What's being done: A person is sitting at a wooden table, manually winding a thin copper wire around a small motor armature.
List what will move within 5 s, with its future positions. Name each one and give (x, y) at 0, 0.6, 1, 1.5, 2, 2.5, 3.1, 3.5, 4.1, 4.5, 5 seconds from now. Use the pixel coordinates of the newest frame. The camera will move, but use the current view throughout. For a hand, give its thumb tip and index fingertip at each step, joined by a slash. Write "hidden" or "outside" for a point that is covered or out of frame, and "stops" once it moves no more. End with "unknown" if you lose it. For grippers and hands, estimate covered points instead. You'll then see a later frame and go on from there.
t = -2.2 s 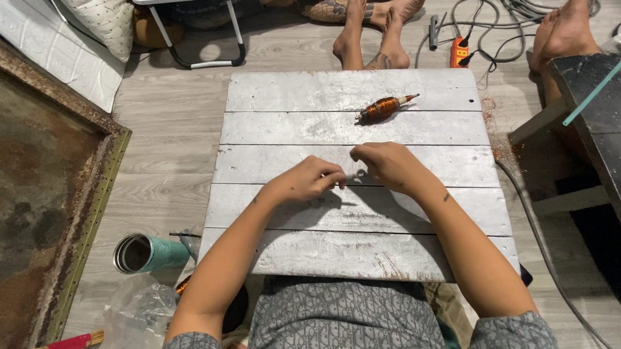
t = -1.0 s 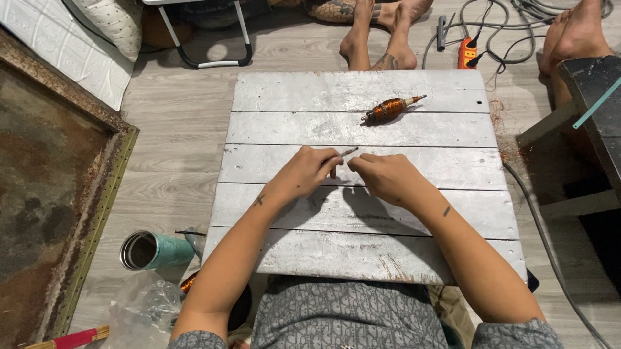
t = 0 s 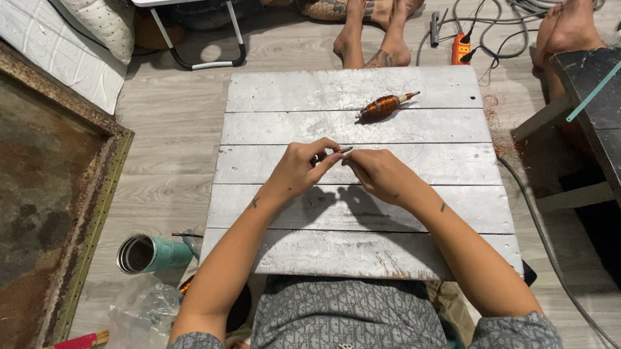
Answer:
thin metal armature shaft with copper wire: (340, 153) (267, 161) (312, 164) (358, 174) (337, 146) (352, 187) (352, 177) (343, 155) (354, 177) (344, 151) (344, 165)
left hand: (341, 155)/(339, 156) (264, 166)/(273, 163) (307, 165)/(312, 163) (363, 177)/(360, 182) (338, 149)/(338, 153) (348, 189)/(344, 196) (351, 176)/(357, 186) (340, 159)/(341, 169) (350, 177)/(353, 185) (339, 150)/(341, 167) (345, 167)/(341, 178)
right hand: (348, 162)/(348, 166) (463, 125)/(449, 103) (335, 191)/(319, 138) (365, 160)/(365, 174) (356, 165)/(351, 167) (366, 170)/(354, 166) (367, 165)/(353, 161) (362, 170)/(350, 167) (367, 159)/(355, 159) (369, 168)/(351, 163) (364, 172)/(349, 169)

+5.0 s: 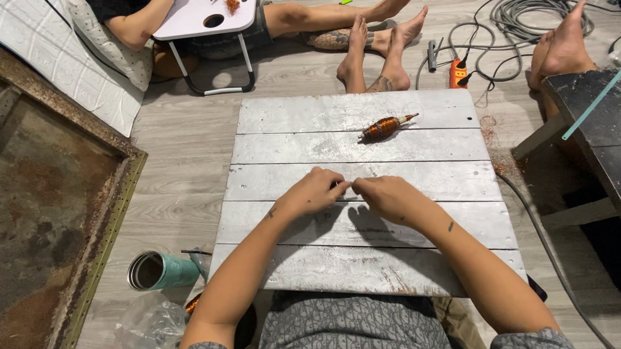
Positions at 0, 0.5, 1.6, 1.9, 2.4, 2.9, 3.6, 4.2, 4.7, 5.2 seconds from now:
thin metal armature shaft with copper wire: (346, 184) (356, 200) (341, 173) (351, 199) (344, 172) (315, 144) (329, 155) (315, 142) (305, 139) (348, 174)
left hand: (347, 186)/(344, 197) (353, 202)/(346, 213) (339, 175)/(341, 187) (347, 199)/(351, 211) (350, 173)/(342, 188) (317, 141)/(319, 163) (331, 153)/(331, 173) (317, 141)/(324, 161) (305, 135)/(311, 157) (353, 170)/(345, 186)
right hand: (366, 191)/(352, 188) (370, 183)/(354, 181) (358, 192)/(350, 194) (365, 185)/(358, 186) (359, 194)/(347, 195) (381, 177)/(356, 158) (351, 181)/(349, 172) (353, 173)/(362, 199) (352, 185)/(352, 184) (353, 182)/(343, 170)

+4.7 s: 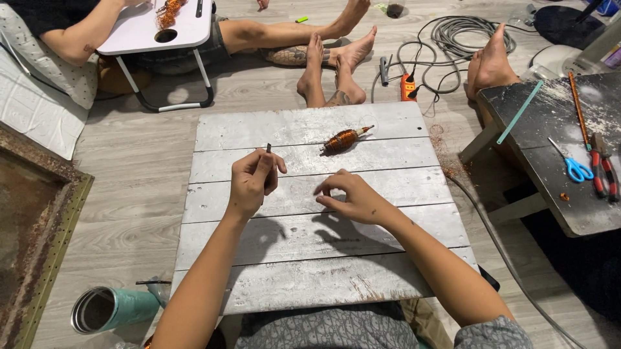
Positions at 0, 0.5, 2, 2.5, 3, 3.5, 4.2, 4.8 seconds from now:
thin metal armature shaft with copper wire: (268, 155) (314, 188) (311, 182) (312, 179) (310, 180) (269, 169) (219, 153) (219, 160)
left hand: (268, 152)/(276, 173) (318, 184)/(312, 200) (306, 187)/(309, 190) (306, 183)/(314, 190) (313, 181)/(313, 186) (269, 148)/(280, 155) (205, 126)/(218, 131) (206, 125)/(218, 135)
right hand: (318, 198)/(318, 197) (319, 195)/(308, 184) (325, 196)/(320, 201) (325, 194)/(322, 201) (323, 194)/(318, 199) (338, 180)/(319, 163) (325, 185)/(317, 158) (283, 177)/(279, 152)

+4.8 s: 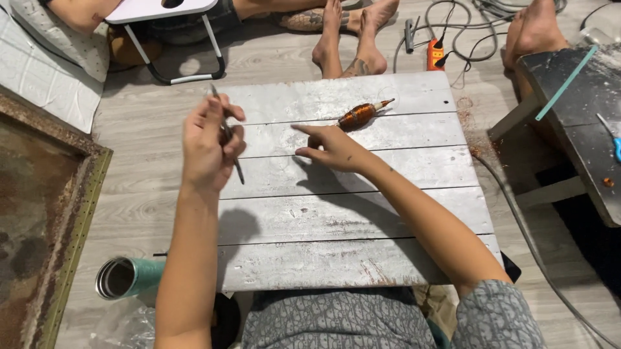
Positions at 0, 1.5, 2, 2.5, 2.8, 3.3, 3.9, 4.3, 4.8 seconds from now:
thin metal armature shaft with copper wire: (227, 134) hidden hidden hidden (213, 134) (335, 150) (347, 186) (329, 166) (329, 168)
right hand: (296, 153)/(292, 125) (397, 144)/(398, 142) (434, 119)/(437, 123) (420, 117)/(430, 127) (366, 136)/(372, 118) (337, 165)/(335, 175) (348, 173)/(345, 173) (338, 172)/(335, 167) (338, 170)/(337, 168)

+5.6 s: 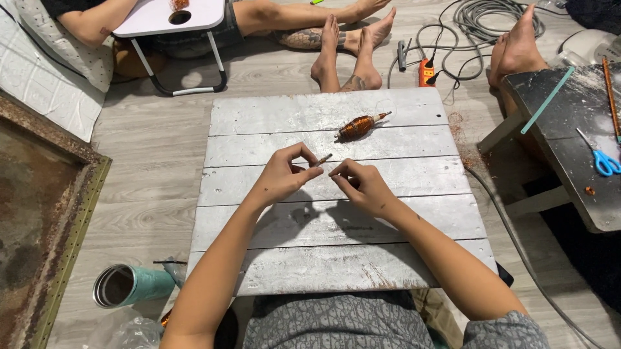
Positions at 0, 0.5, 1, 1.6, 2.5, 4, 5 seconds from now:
thin metal armature shaft with copper wire: (318, 163) (332, 186) (326, 183) (324, 171) (325, 181) (319, 186) (325, 213)
left hand: (320, 172)/(317, 163) (328, 186)/(332, 188) (324, 180)/(328, 187) (323, 177)/(324, 182) (324, 185)/(323, 196) (318, 187)/(313, 205) (325, 213)/(321, 222)
right hand: (335, 178)/(333, 177) (341, 170)/(338, 169) (335, 185)/(332, 182) (338, 182)/(335, 180) (333, 182)/(333, 189) (334, 191)/(328, 192) (337, 194)/(321, 191)

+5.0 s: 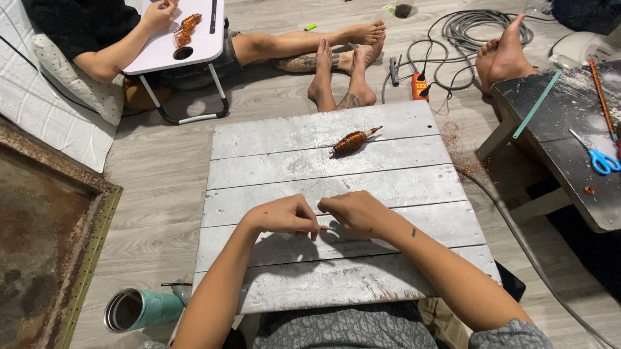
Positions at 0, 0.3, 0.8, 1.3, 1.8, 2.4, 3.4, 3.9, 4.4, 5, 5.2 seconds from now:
thin metal armature shaft with copper wire: (320, 228) (314, 205) (322, 226) (312, 193) (312, 189) (317, 203) (320, 191) (325, 205) (328, 208) (324, 191) (322, 189)
left hand: (320, 228)/(317, 237) (311, 207)/(312, 217) (323, 224)/(321, 234) (311, 198)/(310, 210) (309, 197)/(308, 207) (313, 209)/(314, 220) (318, 198)/(322, 198) (322, 210)/(323, 213) (324, 208)/(327, 218) (320, 196)/(319, 195) (316, 194)/(317, 193)
right hand: (333, 209)/(317, 207) (331, 209)/(314, 206) (336, 207)/(320, 203) (321, 205)/(320, 215) (330, 209)/(325, 212) (334, 209)/(326, 211) (339, 203)/(325, 203) (341, 199)/(324, 195) (347, 197)/(329, 199) (336, 199)/(334, 197) (336, 200)/(335, 197)

